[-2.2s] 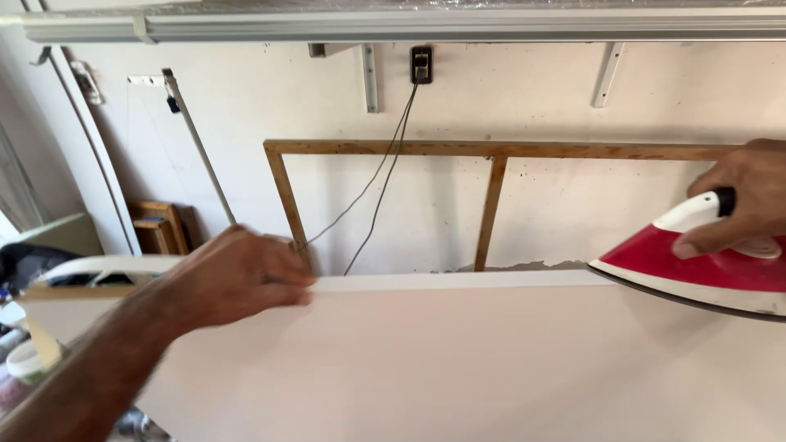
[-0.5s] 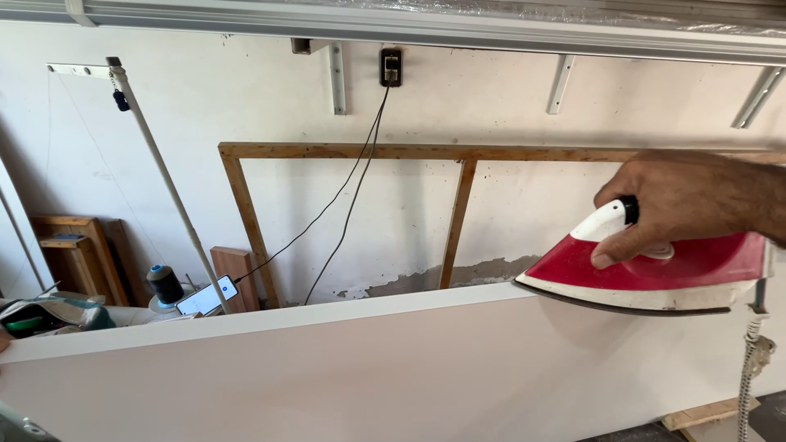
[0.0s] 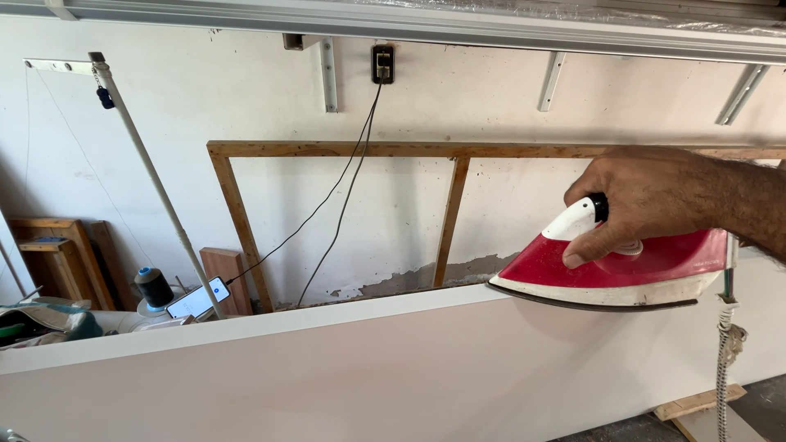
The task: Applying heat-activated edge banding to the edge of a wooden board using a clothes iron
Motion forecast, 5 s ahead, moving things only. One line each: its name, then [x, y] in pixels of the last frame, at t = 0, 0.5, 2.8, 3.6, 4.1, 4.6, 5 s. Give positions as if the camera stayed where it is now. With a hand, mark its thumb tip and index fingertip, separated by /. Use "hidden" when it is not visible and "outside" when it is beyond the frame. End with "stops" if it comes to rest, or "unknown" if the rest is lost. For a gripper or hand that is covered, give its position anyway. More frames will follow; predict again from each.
red and white clothes iron: [620, 259] [572, 262] [456, 267] [421, 272] [429, 272] [484, 259] [370, 282]
white edge banding strip: hidden [267, 319] hidden [237, 310] [252, 307] [229, 313] [210, 316]
right hand: [563, 264]/[610, 252] [518, 272]/[564, 254] [403, 242]/[458, 228] [372, 256]/[447, 229] [386, 258]/[444, 228] [432, 244]/[485, 196] [322, 265]/[395, 239]

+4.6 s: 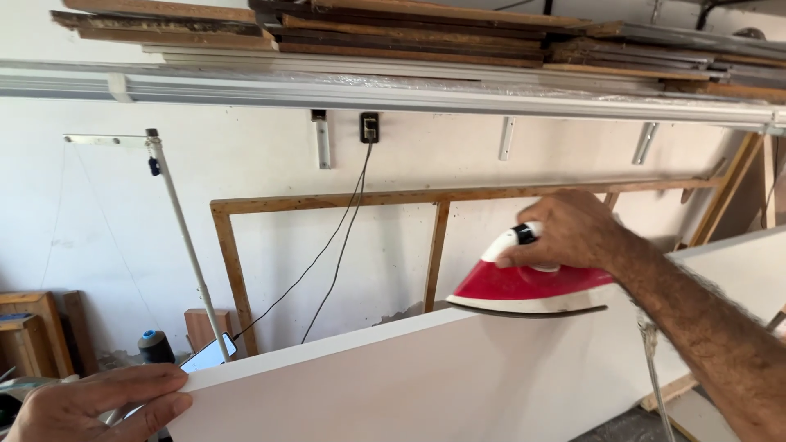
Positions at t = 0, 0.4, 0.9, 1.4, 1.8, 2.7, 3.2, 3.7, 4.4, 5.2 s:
red and white clothes iron: [534, 276] [469, 297] [422, 311] [414, 311] [412, 316] [339, 330] [333, 332] [334, 330] [299, 335] [263, 339]
white edge banding strip: [319, 347] [306, 352] [295, 351] [282, 350] [284, 350] [226, 370] [227, 369] [494, 305] stops
left hand: [185, 401]/[178, 376] [185, 402]/[186, 380] [188, 398]/[190, 379] [157, 421]/[154, 386] [177, 412]/[162, 384] [97, 391]/[156, 402] [152, 421]/[149, 405] outside outside outside
right hand: [500, 267]/[521, 231] [431, 288]/[480, 264] [373, 299]/[424, 272] [361, 299]/[389, 253] [359, 295]/[388, 266] [267, 315]/[332, 270] [259, 315]/[320, 250] [264, 316]/[319, 249] [222, 325]/[286, 247] [171, 331]/[257, 263]

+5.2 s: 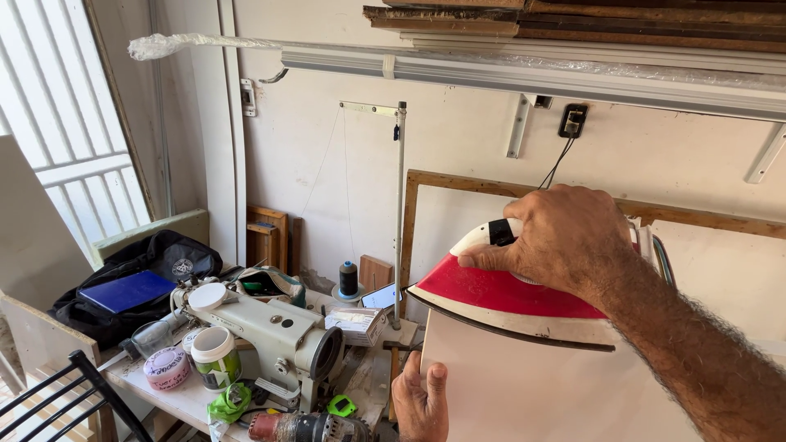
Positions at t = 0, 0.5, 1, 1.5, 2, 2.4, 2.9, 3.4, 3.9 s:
red and white clothes iron: [519, 292] [516, 290] [521, 288] [536, 291] [548, 298] [685, 319] [637, 318] [561, 306] [532, 306]
left hand: [437, 366]/[435, 377] [436, 369]/[429, 372] [431, 368]/[414, 345] unknown
right hand: [462, 261]/[516, 227] [454, 263]/[505, 215] [457, 264]/[504, 218] [484, 254]/[526, 243] [490, 277]/[528, 243] [616, 293]/[678, 275] [571, 297]/[629, 270] [496, 287]/[562, 261] [464, 289]/[527, 258]

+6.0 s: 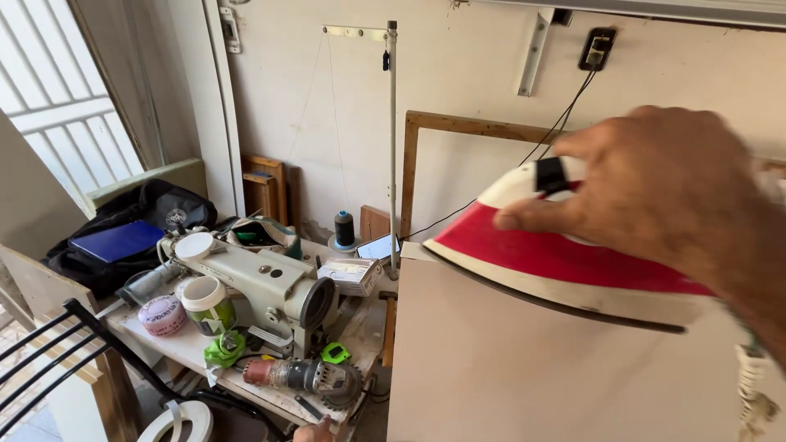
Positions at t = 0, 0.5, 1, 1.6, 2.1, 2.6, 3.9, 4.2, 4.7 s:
red and white clothes iron: [577, 255] [533, 249] [511, 254] [506, 258] [510, 259] [516, 260] [734, 289] [732, 287] [773, 300]
flat metal file: [308, 408] [285, 414] [261, 421] [253, 422] [278, 424] [279, 387] [423, 264] [422, 258] [468, 267]
right hand: [498, 224]/[561, 161] [446, 228]/[515, 168] [418, 236]/[495, 181] [414, 236]/[491, 195] [413, 234]/[496, 202] [415, 233]/[502, 206] [646, 250]/[684, 185] [638, 252]/[697, 214] [682, 266]/[733, 222]

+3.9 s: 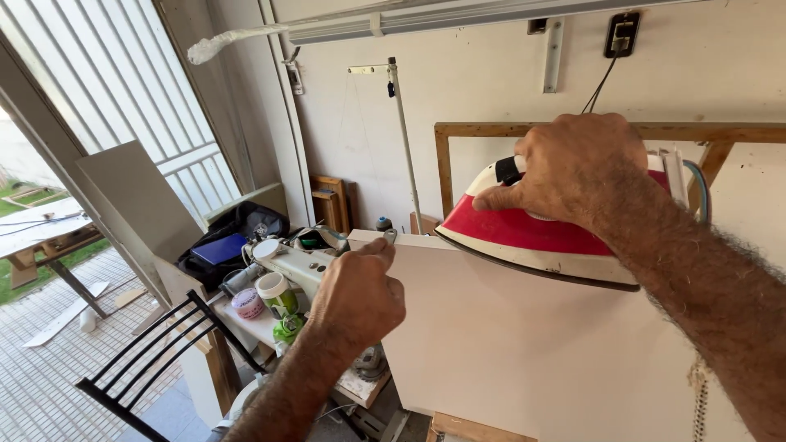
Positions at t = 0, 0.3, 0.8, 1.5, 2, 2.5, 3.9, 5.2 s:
red and white clothes iron: [553, 233] [550, 231] [574, 238] [642, 244] [661, 246] [684, 247] [686, 239] outside
flat metal file: [388, 239] [392, 234] [434, 239] [394, 238] [495, 245] [509, 249] [544, 254] [663, 270]
left hand: [388, 280]/[389, 241] [390, 277]/[396, 246] [423, 288]/[425, 250] [384, 281]/[381, 245] [479, 295]/[473, 262] [478, 289]/[473, 265] [496, 285]/[490, 260] [582, 308]/[570, 272]
right hand: [468, 207]/[531, 162] [463, 208]/[537, 182] [490, 216]/[560, 185] [550, 218]/[636, 201] [567, 216]/[652, 202] [587, 219]/[666, 198] [626, 215]/[656, 189] outside

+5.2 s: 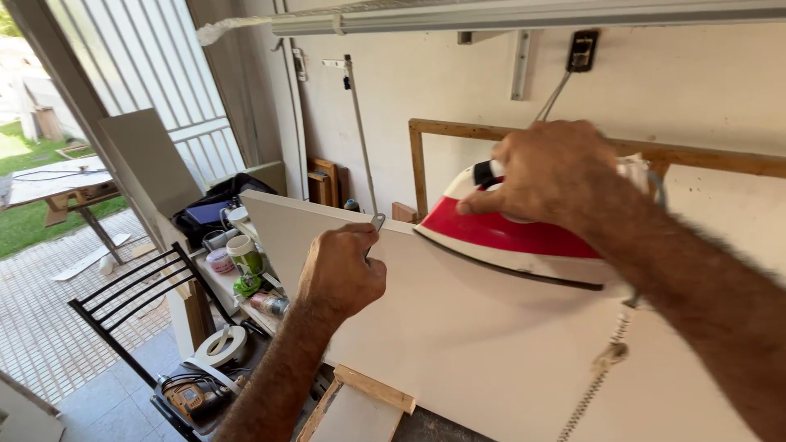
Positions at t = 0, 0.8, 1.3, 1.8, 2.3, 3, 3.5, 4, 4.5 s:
red and white clothes iron: [522, 231] [564, 241] [567, 243] [562, 243] [563, 240] [573, 245] [765, 280] outside outside
flat metal file: [375, 226] [387, 222] [260, 191] [365, 226] [433, 234] [428, 234] [435, 235] [617, 278] [423, 234]
left hand: [368, 261]/[378, 237] [374, 253]/[385, 227] [246, 217]/[261, 194] [368, 244]/[375, 225] [420, 274]/[434, 244] [413, 274]/[425, 246] [419, 271]/[431, 242] [617, 327]/[610, 285] [421, 269]/[417, 236]
right hand: [462, 206]/[511, 194] [491, 217]/[563, 199] [491, 217]/[562, 203] [491, 221]/[558, 197] [490, 217]/[553, 197] [507, 225]/[581, 201] [678, 253]/[754, 215] outside outside

